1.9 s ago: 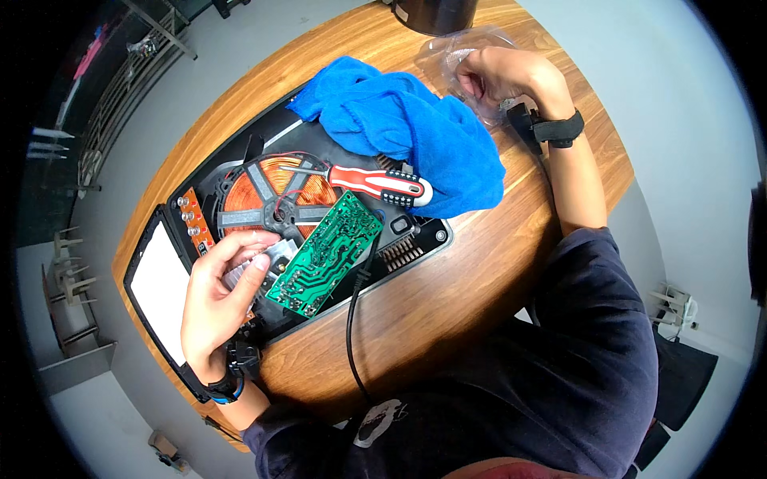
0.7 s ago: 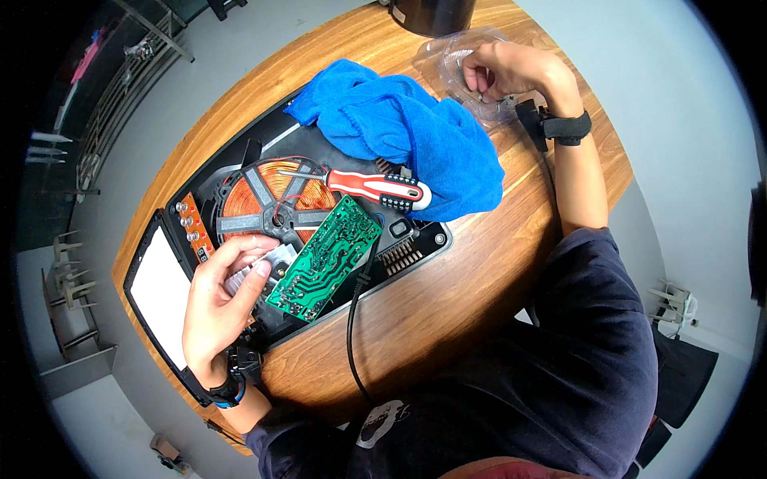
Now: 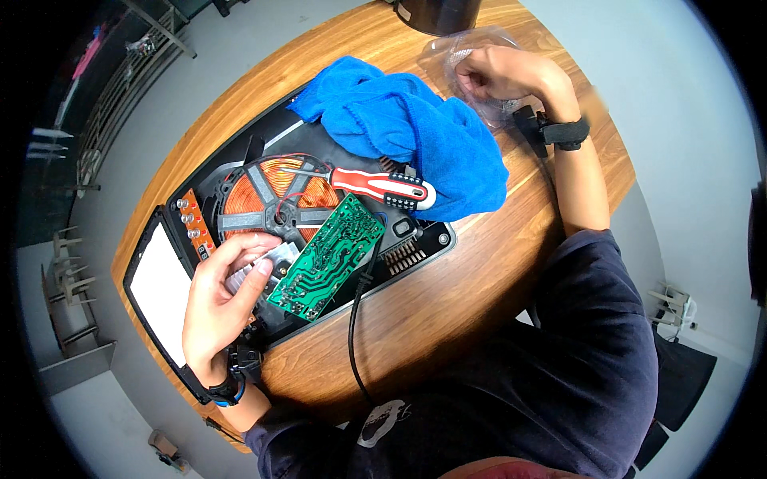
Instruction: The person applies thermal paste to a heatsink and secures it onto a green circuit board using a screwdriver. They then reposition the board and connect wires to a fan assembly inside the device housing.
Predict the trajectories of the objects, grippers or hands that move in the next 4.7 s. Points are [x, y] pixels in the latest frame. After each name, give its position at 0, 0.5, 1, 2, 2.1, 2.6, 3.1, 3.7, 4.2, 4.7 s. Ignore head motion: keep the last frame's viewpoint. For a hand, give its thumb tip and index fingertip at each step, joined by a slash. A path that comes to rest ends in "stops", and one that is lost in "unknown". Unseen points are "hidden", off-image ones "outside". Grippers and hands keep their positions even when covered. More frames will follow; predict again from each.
green circuit board with heatsink: [319, 259] [317, 258] [317, 258] [318, 259] [318, 258] [306, 246] [305, 245] [315, 237] [323, 243] [326, 246]
small screw: hidden hidden hidden hidden hidden [439, 81] [419, 85] [339, 195] [275, 255] hidden
left hand: [269, 265]/[273, 242] [265, 261]/[271, 242] [250, 247]/[260, 225] [281, 293]/[252, 248] [281, 291]/[256, 245] [267, 262]/[240, 222] [267, 272]/[237, 224] [268, 268]/[249, 221] [282, 270]/[251, 226] [287, 268]/[246, 222]
right hand: [480, 88]/[474, 85] [475, 84]/[472, 80] [482, 76]/[481, 71] [478, 63]/[482, 53] [478, 60]/[482, 51] [444, 76]/[449, 64] [428, 90]/[429, 73] [358, 192]/[344, 180] [285, 256]/[272, 237] [287, 260]/[279, 240]

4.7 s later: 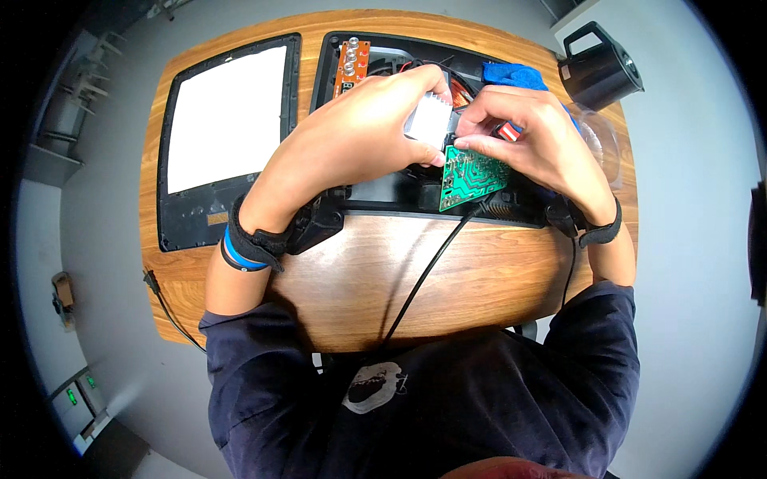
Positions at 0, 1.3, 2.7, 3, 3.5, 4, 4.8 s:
green circuit board with heatsink: [463, 166] [463, 177] [460, 191] [461, 197] [455, 186] [449, 181] [442, 184]
left hand: [437, 155]/[442, 98] [440, 162]/[442, 108] [444, 172]/[442, 125] [448, 173]/[440, 130] [440, 165]/[433, 127] [428, 158]/[426, 132] [412, 167]/[422, 127]
right hand: [462, 147]/[469, 129] [463, 158]/[461, 137] [465, 169]/[467, 145] [466, 174]/[470, 151] [464, 184]/[474, 152] [461, 209]/[457, 152] [456, 210]/[445, 160]

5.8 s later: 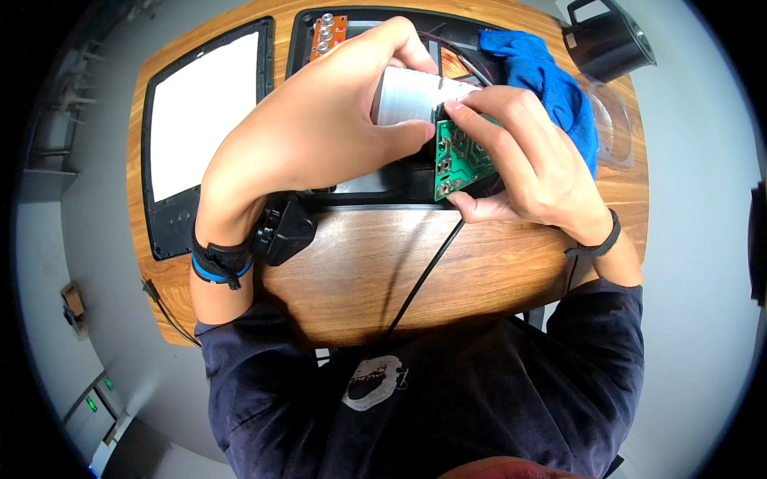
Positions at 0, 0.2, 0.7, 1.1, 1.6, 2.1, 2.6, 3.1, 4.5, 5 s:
green circuit board with heatsink: [455, 146] [449, 145] [455, 133] [457, 130] [455, 127] [456, 124] [451, 127] [454, 136] [447, 135] [445, 132]
left hand: [412, 130]/[420, 82] [419, 128]/[421, 72] [425, 122]/[420, 75] [428, 106]/[420, 63] [430, 80]/[423, 60] [429, 80]/[417, 57] [423, 87]/[409, 59] [429, 100]/[421, 69] [423, 98]/[416, 74] [421, 96]/[422, 75]
right hand: [460, 185]/[453, 107] [455, 181]/[439, 101] [478, 169]/[478, 88] [483, 168]/[489, 102] [482, 167]/[493, 105] [481, 168]/[495, 105] [504, 162]/[501, 90] [526, 150]/[515, 115] [465, 96]/[468, 78] [518, 113]/[512, 85]

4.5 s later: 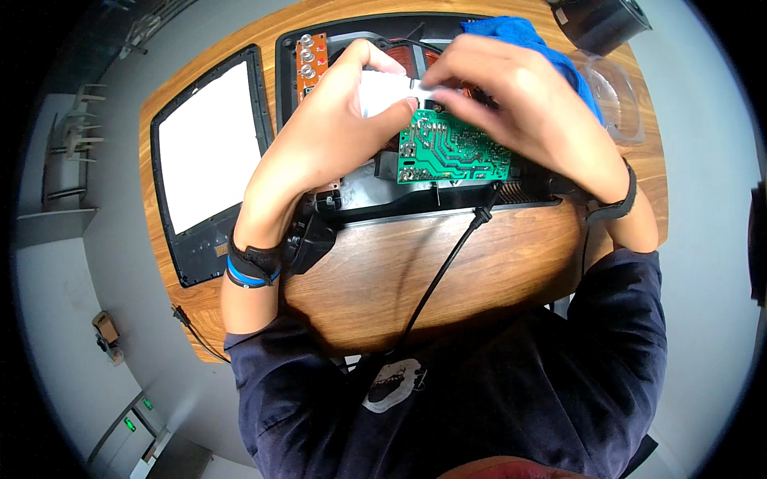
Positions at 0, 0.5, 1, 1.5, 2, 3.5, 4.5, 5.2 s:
stars-and-stripes screwdriver: hidden [511, 97] [537, 94] [533, 111] [533, 114] [528, 114] [483, 89] [490, 69]
left hand: [411, 106]/[401, 82] [410, 103]/[407, 81] [412, 101]/[411, 85] [416, 102]/[416, 83] [413, 121]/[419, 86] [414, 103]/[413, 87] [408, 126]/[409, 86] [412, 121]/[410, 87]
right hand: [451, 98]/[450, 79] [514, 104]/[503, 75] [560, 112]/[533, 70] [551, 126]/[533, 89] [565, 132]/[537, 95] [567, 133]/[532, 97] [534, 96]/[507, 69] [543, 99]/[541, 29]

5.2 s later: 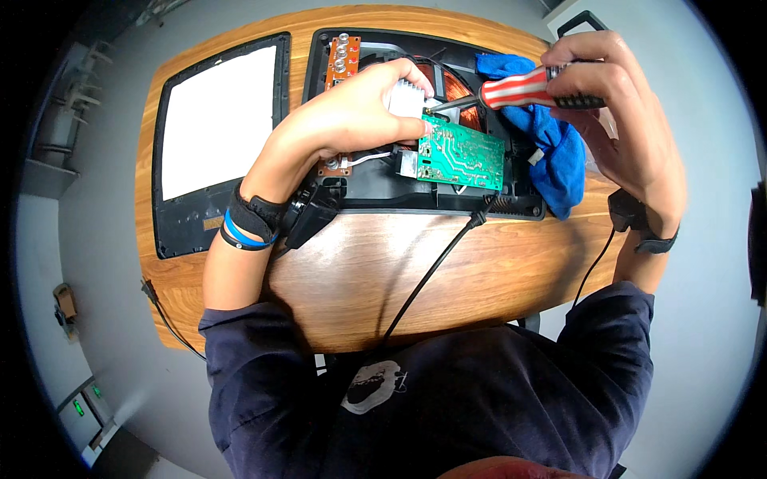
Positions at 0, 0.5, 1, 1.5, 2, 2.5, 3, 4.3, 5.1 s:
stars-and-stripes screwdriver: [515, 91] [526, 87] [525, 90] [522, 91] [529, 97] [528, 94] [531, 108] [527, 98] [504, 100]
left hand: [430, 128]/[433, 99] [433, 127]/[434, 100] [431, 126]/[432, 98] [429, 126]/[430, 97] [431, 126]/[432, 96] [428, 128]/[432, 97] [430, 129]/[435, 97] [438, 171]/[433, 106] [402, 182]/[413, 97]
right hand: [552, 121]/[560, 68] [558, 102]/[564, 59] [552, 114]/[564, 56] [555, 110]/[566, 59] [562, 107]/[570, 63] [565, 95]/[567, 57] [553, 125]/[576, 79] [557, 113]/[575, 66] [537, 126]/[528, 64]

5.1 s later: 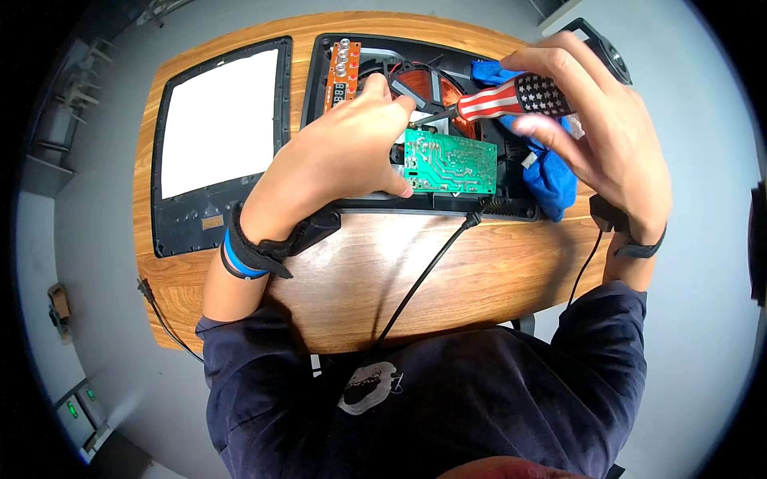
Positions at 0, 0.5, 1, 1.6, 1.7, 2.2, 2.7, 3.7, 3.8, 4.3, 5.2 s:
stars-and-stripes screwdriver: [491, 103] [481, 97] [470, 102] [474, 91] [470, 87] [477, 94] [471, 87] [479, 97] [473, 97] [481, 98] [472, 90]
left hand: [394, 185]/[403, 103] [408, 155]/[404, 107] [412, 147]/[404, 108] stops
right hand: [523, 126]/[514, 68] [521, 115]/[515, 56] [498, 124]/[498, 64] [509, 95]/[506, 44] [489, 111]/[493, 48] [498, 106]/[510, 48] [494, 99]/[499, 43] [509, 107]/[504, 66] [501, 114]/[495, 70] [515, 110]/[505, 64] [492, 108]/[493, 51]

